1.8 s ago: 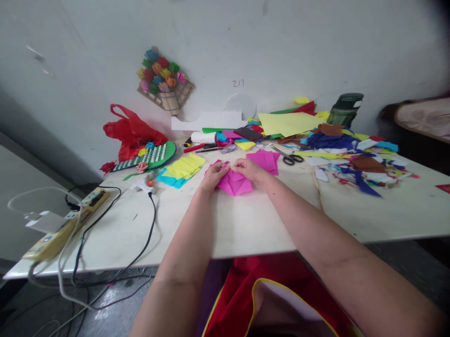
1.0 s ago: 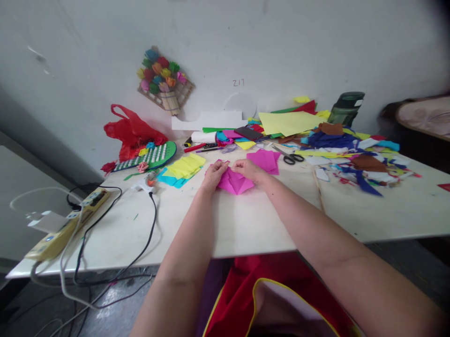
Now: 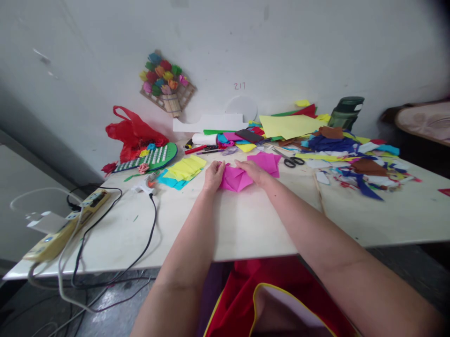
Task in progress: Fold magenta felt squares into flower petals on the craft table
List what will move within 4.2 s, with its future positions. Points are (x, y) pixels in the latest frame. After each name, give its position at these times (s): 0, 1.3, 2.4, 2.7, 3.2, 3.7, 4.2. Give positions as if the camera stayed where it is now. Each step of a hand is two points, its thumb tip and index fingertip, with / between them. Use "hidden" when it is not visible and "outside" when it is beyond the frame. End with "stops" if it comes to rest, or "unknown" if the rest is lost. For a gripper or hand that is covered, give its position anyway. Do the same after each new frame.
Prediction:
magenta square being folded: (236, 179) (218, 164) (230, 171) (230, 173) (232, 176) stops
left hand: (225, 162)/(222, 170) (200, 160)/(206, 169) (227, 170)/(223, 172) (226, 168)/(224, 171) (226, 171)/(222, 171) stops
right hand: (234, 163)/(238, 171) (223, 172)/(222, 173) (236, 169)/(239, 169) (235, 172)/(237, 172) (236, 170)/(237, 170) (238, 168)/(235, 166) (240, 169)/(235, 166)

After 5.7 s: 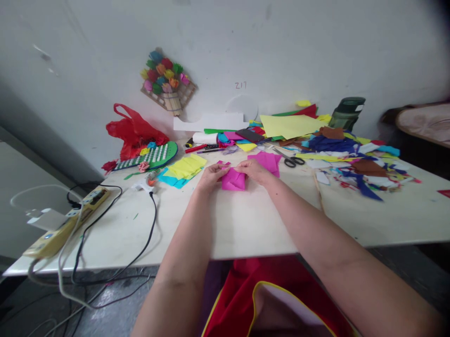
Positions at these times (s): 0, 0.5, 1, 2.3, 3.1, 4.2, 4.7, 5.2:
right hand: (234, 170)/(239, 173) (234, 169)/(237, 173) (233, 170)/(237, 173) (233, 168)/(239, 173) (231, 169)/(239, 174) (230, 171)/(225, 166) stops

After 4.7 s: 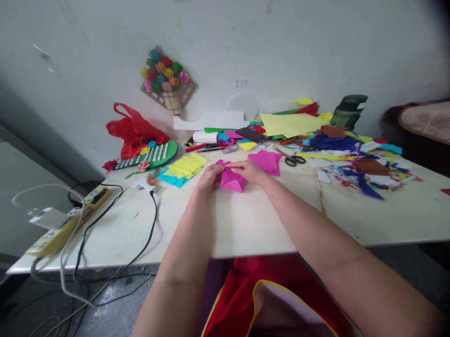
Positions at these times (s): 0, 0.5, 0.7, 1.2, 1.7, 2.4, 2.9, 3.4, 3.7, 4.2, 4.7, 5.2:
magenta square being folded: (232, 181) (232, 180) (230, 180) (231, 181) (234, 181) (227, 168) (226, 173) (227, 173) (227, 177) (228, 179) (224, 181) (223, 181)
left hand: (226, 168)/(225, 171) (227, 167)/(225, 172) (227, 167)/(225, 172) (229, 166)/(225, 171) (231, 167)/(228, 171) (215, 158)/(215, 163) (224, 164)/(218, 168) (226, 167)/(221, 168) (227, 173)/(221, 174) (225, 176)/(221, 175) (224, 175)/(221, 166) (222, 171)/(210, 162)
right hand: (231, 171)/(224, 167) (231, 171)/(225, 167) (231, 170)/(225, 163) (231, 168)/(234, 171) (232, 162)/(235, 172) (228, 172)/(230, 168) (231, 166)/(231, 171) (233, 172)/(233, 167) (234, 175)/(230, 168) (234, 177)/(232, 168) (224, 182)/(223, 172) (224, 183)/(224, 173)

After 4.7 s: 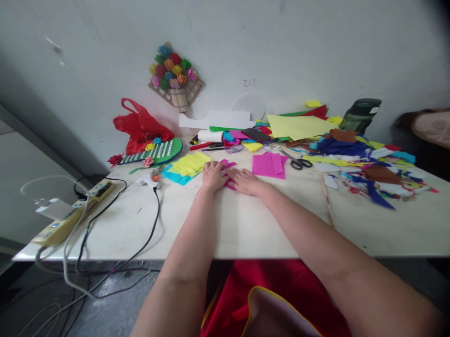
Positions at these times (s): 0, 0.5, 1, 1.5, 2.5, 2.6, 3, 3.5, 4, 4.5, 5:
magenta square being folded: (228, 181) (227, 181) (226, 180) (226, 181) (235, 182) (235, 182) (231, 182) (233, 183) stops
left hand: (228, 175)/(226, 166) (226, 171)/(214, 161) (223, 173)/(205, 162) (215, 171)/(202, 158) (229, 179)/(229, 173) (229, 179)/(230, 172) (228, 173)/(231, 168) (231, 176)/(226, 175) (232, 177)/(229, 173) (234, 178)/(229, 177) unknown
right hand: (228, 182)/(226, 172) (228, 182)/(227, 172) (229, 183)/(228, 173) (228, 182)/(228, 173) (240, 171)/(238, 166) (240, 172)/(237, 167) (240, 176)/(238, 172) stops

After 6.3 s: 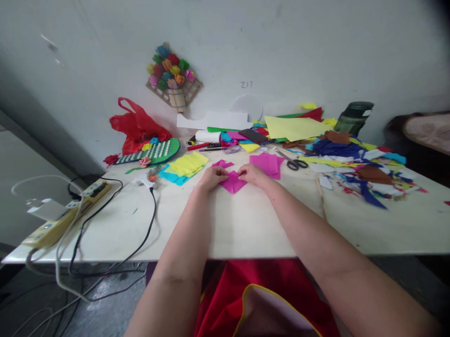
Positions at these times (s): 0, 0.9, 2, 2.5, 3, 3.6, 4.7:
left hand: (229, 178)/(227, 176) (223, 181)/(226, 179) (226, 179)/(224, 179) (223, 177)/(223, 175) (235, 181)/(235, 180) (235, 185)/(234, 181) (231, 183)/(237, 182)

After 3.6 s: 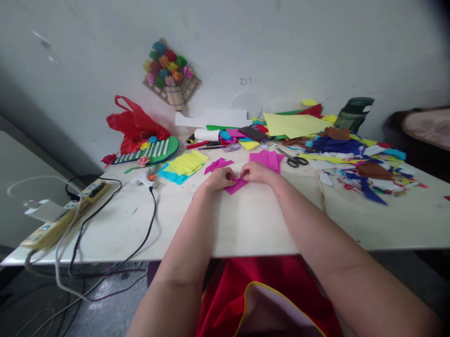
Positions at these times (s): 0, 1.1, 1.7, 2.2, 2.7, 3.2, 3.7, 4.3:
left hand: (235, 184)/(234, 180) (231, 182)/(237, 180) (231, 182)/(234, 179) (232, 182)/(234, 178) (230, 173)/(229, 167) (226, 174)/(229, 168) (228, 175)/(229, 171) (229, 178)/(226, 178)
right hand: (246, 179)/(241, 178) (243, 176)/(240, 177) (239, 176)/(240, 174) (241, 173)/(240, 171) (237, 176)/(234, 173) (237, 174)/(231, 174) stops

